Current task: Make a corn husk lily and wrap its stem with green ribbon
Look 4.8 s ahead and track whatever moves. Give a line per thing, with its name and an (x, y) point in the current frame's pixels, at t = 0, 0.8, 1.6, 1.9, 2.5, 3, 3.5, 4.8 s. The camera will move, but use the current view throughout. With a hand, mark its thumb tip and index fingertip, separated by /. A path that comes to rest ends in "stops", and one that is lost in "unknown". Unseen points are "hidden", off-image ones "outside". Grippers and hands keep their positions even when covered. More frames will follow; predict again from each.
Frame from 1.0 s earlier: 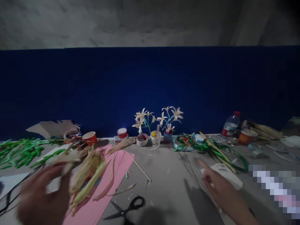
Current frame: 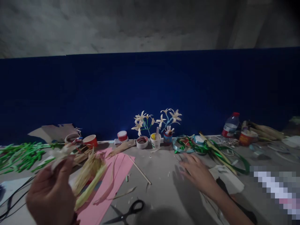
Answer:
corn husk lily: (65, 155) (153, 173) (139, 168) (139, 172) (147, 174) (152, 176) (153, 175) (159, 178)
left hand: (82, 161)/(78, 156) (159, 178)/(157, 177) (144, 175)/(140, 176) (143, 177)/(139, 178) (149, 182)/(146, 183) (155, 183)/(152, 185) (156, 183)/(153, 184) (160, 184)/(157, 180)
right hand: (181, 166)/(184, 169) (161, 194)/(161, 198) (190, 190)/(189, 193) (189, 190)/(190, 197) (182, 193)/(185, 200) (176, 191)/(178, 202) (179, 190)/(187, 199) (169, 195)/(165, 187)

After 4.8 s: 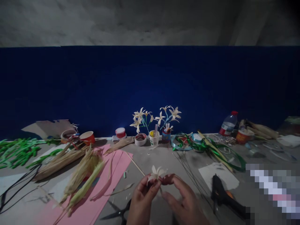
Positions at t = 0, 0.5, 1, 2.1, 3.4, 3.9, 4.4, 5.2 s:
corn husk lily: (157, 176) (155, 176) (158, 177) (158, 178) (163, 182) (164, 180) (165, 179) (166, 179)
left hand: (159, 181)/(155, 177) (159, 181)/(156, 179) (161, 183)/(158, 180) (161, 185)/(158, 183) (166, 192)/(165, 194) (165, 190)/(164, 186) (166, 188)/(166, 186) (167, 187)/(167, 183)
right hand: (167, 192)/(163, 184) (165, 199)/(164, 207) (169, 192)/(166, 194) (171, 201)/(170, 205) (168, 196)/(167, 201) unknown

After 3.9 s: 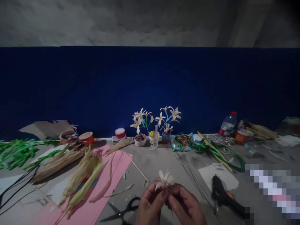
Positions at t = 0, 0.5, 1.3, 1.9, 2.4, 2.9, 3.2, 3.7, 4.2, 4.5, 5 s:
left hand: (166, 191)/(165, 187) (167, 189)/(167, 187) (168, 187)/(168, 183) (168, 189)/(167, 184) (168, 188)/(168, 183) (167, 187)/(167, 182) (167, 187)/(166, 181) (170, 189)/(168, 182) stops

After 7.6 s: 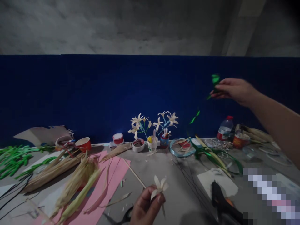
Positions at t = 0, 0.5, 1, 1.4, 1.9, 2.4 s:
green satin ribbon: (198, 139) (205, 142) (193, 153) (176, 170) (170, 169) (170, 169)
right hand: (231, 75)/(218, 79) (207, 109)/(205, 112) (216, 92)/(213, 92) (187, 169)/(190, 172) (181, 198)/(180, 202) (176, 208)/(178, 219)

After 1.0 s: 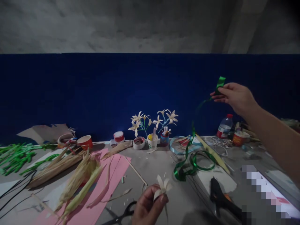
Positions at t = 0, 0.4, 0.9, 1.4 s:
green satin ribbon: (192, 150) (175, 165) (169, 164) (169, 165)
left hand: (164, 195)/(163, 196) (162, 190)/(161, 190) (163, 190)/(160, 194) (163, 193)/(161, 196)
right hand: (215, 90)/(212, 90) (186, 164)/(189, 168) (180, 192)/(179, 196) (175, 203)/(177, 213)

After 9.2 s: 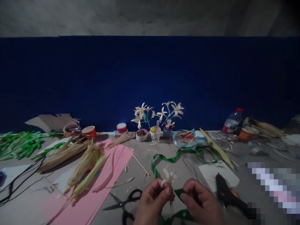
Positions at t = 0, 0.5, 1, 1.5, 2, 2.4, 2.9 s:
corn husk lily: (169, 179) (171, 180) (173, 181) (173, 181) (175, 183) stops
left hand: (171, 189)/(168, 193) (173, 191)/(170, 192) (173, 193)/(171, 192) (174, 194)/(171, 193) (174, 196)/(170, 194) (177, 198)/(172, 196) unknown
right hand: (181, 192)/(185, 199) (179, 190)/(182, 197) (179, 188)/(182, 195) (176, 187)/(181, 196) (178, 189)/(181, 194) (178, 190)/(182, 194) (177, 192)/(184, 192)

